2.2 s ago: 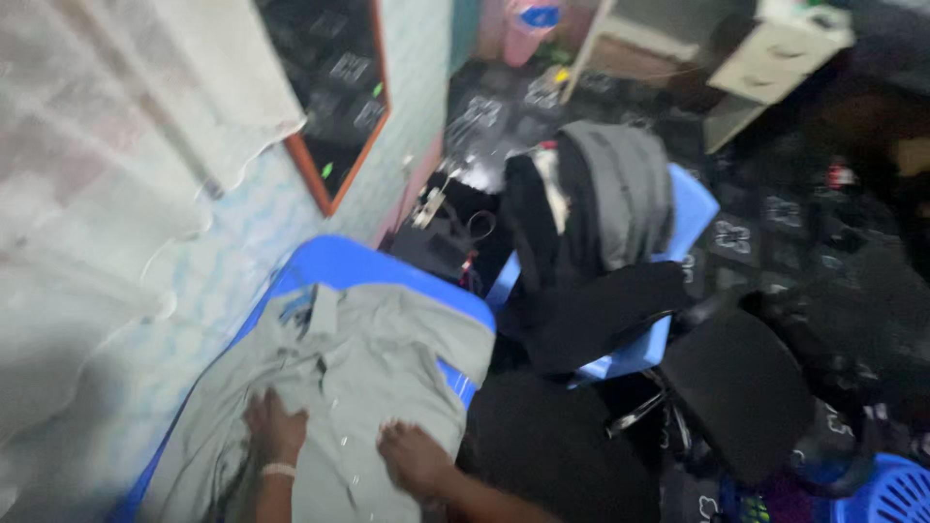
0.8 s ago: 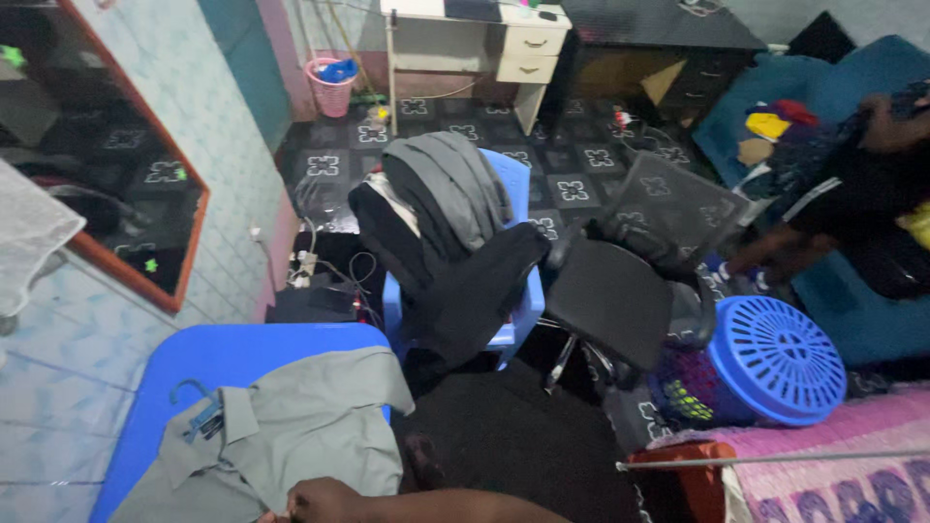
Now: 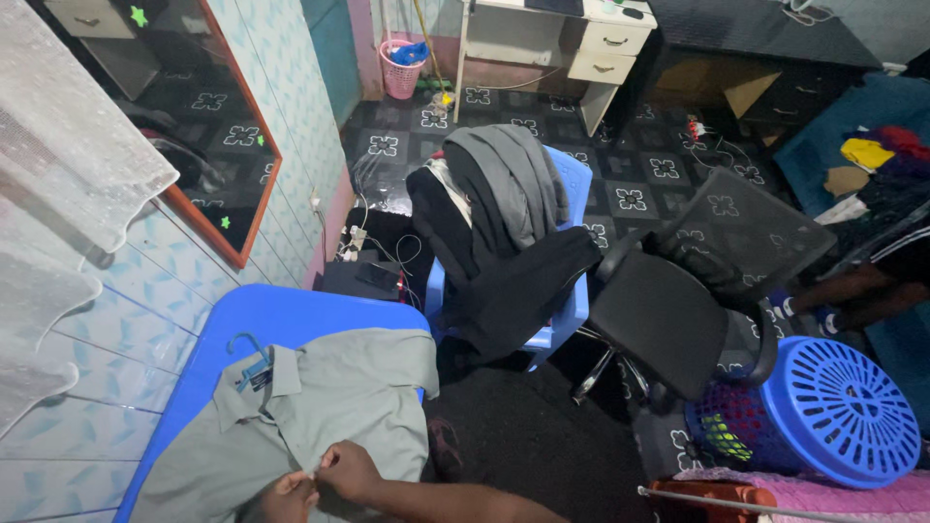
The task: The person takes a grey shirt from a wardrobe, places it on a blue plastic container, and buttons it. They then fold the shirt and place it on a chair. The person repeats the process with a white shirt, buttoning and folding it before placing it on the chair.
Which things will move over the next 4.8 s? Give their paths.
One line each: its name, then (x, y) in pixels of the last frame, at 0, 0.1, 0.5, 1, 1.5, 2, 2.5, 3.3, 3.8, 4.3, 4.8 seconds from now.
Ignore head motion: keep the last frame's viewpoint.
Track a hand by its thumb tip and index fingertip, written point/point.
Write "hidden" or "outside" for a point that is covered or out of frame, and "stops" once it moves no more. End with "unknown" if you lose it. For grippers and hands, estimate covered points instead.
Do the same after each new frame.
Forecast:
left hand: (313, 468)/(315, 466) (315, 469)/(315, 465) (320, 465)/(320, 461) (322, 475)/(319, 468) (332, 489)/(326, 486) (325, 482)/(329, 479) (322, 487)/(322, 485) (340, 497)/(327, 502) (341, 502)/(339, 505) (327, 496)/(327, 496) (320, 476)/(325, 472)
right hand: (319, 473)/(328, 471) (322, 473)/(331, 471) (326, 468)/(332, 470) (321, 453)/(331, 468) (323, 450)/(328, 459) (328, 490)/(333, 486) (326, 490)/(334, 489) (322, 470)/(330, 482) (328, 476)/(338, 487) (326, 508)/(332, 503) (328, 478)/(336, 475)

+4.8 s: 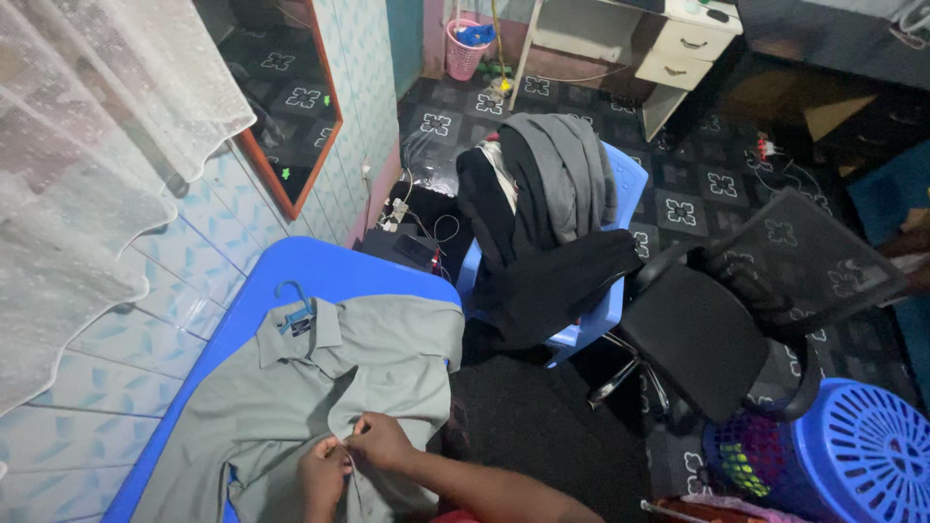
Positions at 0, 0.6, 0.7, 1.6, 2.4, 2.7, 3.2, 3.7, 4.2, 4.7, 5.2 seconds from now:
left hand: (343, 440)/(348, 437) (347, 445)/(345, 444) (347, 444)/(346, 442) (342, 440)/(341, 440) (363, 451)/(357, 449) (356, 458)/(358, 459) (350, 456)/(352, 456) (344, 457)/(341, 459) (347, 448)/(341, 450) (360, 461)/(352, 452) (349, 462)/(348, 464)
right hand: (351, 442)/(358, 441) (354, 440)/(358, 447) (351, 438)/(355, 446) (348, 435)/(350, 436) (350, 414)/(354, 424) (358, 458)/(362, 462) (356, 459)/(362, 459) (354, 448)/(358, 449) (344, 444)/(349, 458) (358, 423)/(360, 434) (358, 441)/(352, 444)

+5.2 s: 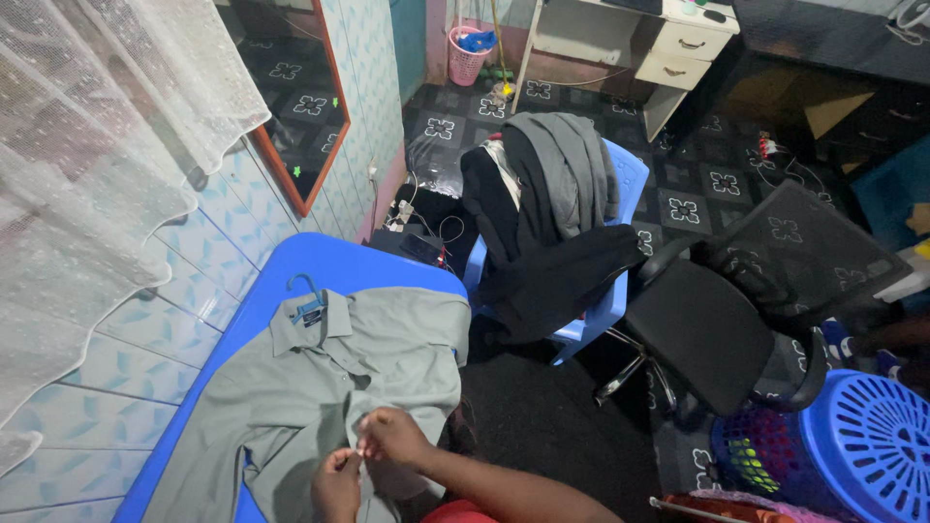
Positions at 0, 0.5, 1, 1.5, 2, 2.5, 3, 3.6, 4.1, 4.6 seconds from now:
grey button-up shirt: (328, 404) (328, 407) (329, 407) (328, 408) (330, 412) (326, 415) (324, 425) (311, 448) (302, 440) (314, 418)
left hand: (360, 449)/(358, 451) (357, 442)/(360, 437) (355, 446)/(354, 441) (374, 458)/(366, 448) (379, 466)/(377, 457) (387, 484)/(392, 472) outside outside (350, 445)/(310, 407) (351, 440)/(311, 397)
right hand: (368, 427)/(363, 430) (366, 438)/(374, 437) (361, 435)/(364, 439) (373, 427)/(375, 435) (380, 448)/(378, 440) (387, 431)/(387, 406) (387, 420)/(400, 399) (462, 389)/(473, 381) (350, 398)/(352, 367) (367, 328)/(363, 311)

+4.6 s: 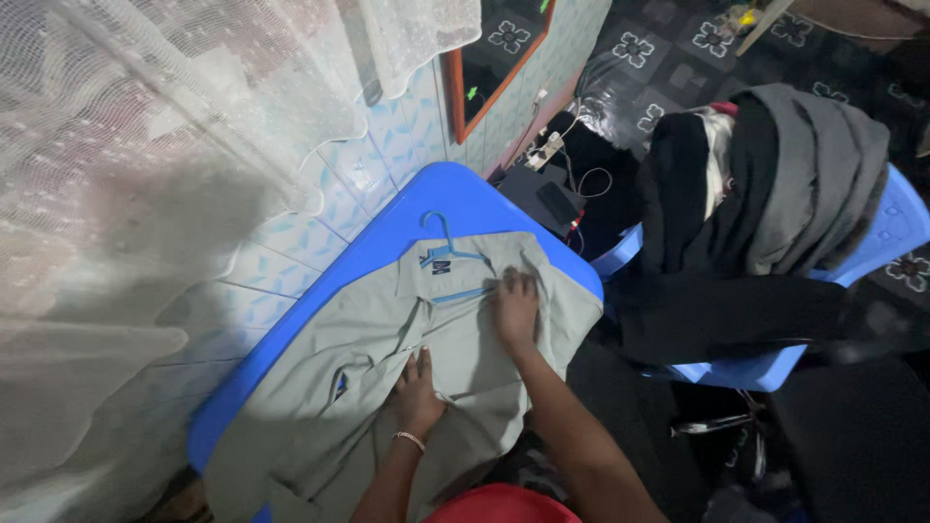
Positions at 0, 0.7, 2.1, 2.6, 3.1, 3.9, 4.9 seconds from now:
grey button-up shirt: (421, 370) (433, 374) (441, 366) stops
light blue plastic hanger: (453, 273) (453, 273) (461, 305) (435, 312) (456, 364) (557, 456) outside
left hand: (444, 399)/(423, 344) (461, 409)/(433, 347) (384, 327)/(392, 319) (349, 330)/(357, 322) (350, 345)/(361, 338) (472, 370)/(480, 368) outside
right hand: (496, 300)/(499, 280) (513, 316)/(521, 300) (504, 325)/(500, 322) (514, 322)/(517, 295) (519, 376)/(522, 353) (561, 484)/(577, 482) outside

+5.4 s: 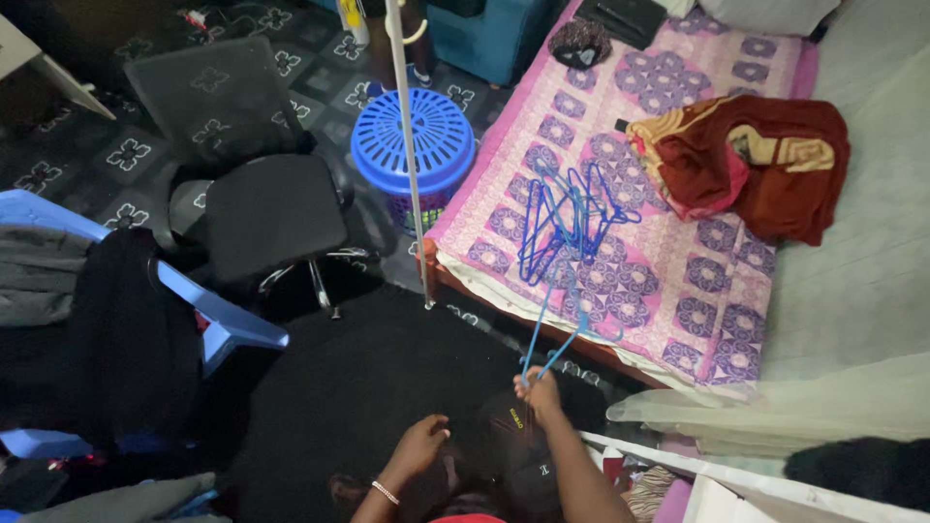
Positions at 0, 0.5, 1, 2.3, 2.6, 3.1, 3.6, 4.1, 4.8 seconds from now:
grey button-up shirt: (124, 504) (124, 504) (124, 504) outside outside outside outside outside outside
light blue plastic hanger: (559, 320) (511, 179) stops
left hand: (447, 433)/(444, 419) (430, 437)/(427, 426) (398, 435)/(396, 423) outside outside outside outside outside outside
right hand: (526, 362)/(524, 369) (531, 304)/(534, 297) (417, 432)/(412, 425) outside outside outside outside outside outside

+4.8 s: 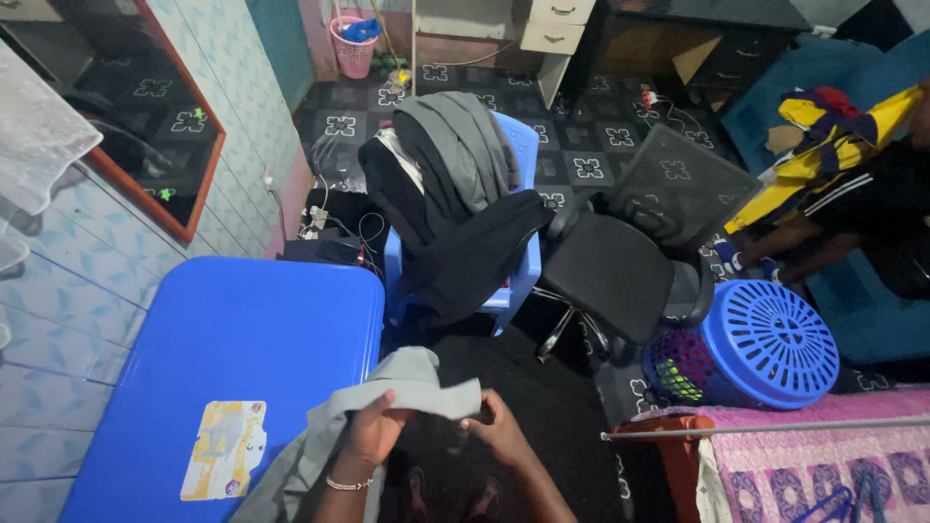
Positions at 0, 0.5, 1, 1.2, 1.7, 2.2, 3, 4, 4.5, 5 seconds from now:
grey button-up shirt: (349, 436) (415, 441) (475, 442) (482, 441) (501, 451) (555, 475) (599, 422) (513, 305) (467, 250) (496, 189)
left hand: (389, 390)/(401, 375) (472, 426)/(475, 423) (517, 420)/(518, 408) (522, 414)/(526, 405) (516, 429)/(514, 429) (543, 424)/(545, 407) (554, 401)/(558, 382) (481, 296)/(485, 297) (467, 276)/(463, 268) (501, 231)/(493, 207)
right hand: (461, 420)/(466, 404) (475, 440)/(477, 413) (513, 427)/(514, 406) (529, 422)/(525, 407) (549, 425)/(546, 424) (566, 419)/(562, 410) (563, 408)/(559, 372) (509, 331)/(502, 322) (505, 269)/(497, 257) (458, 255)/(455, 240)

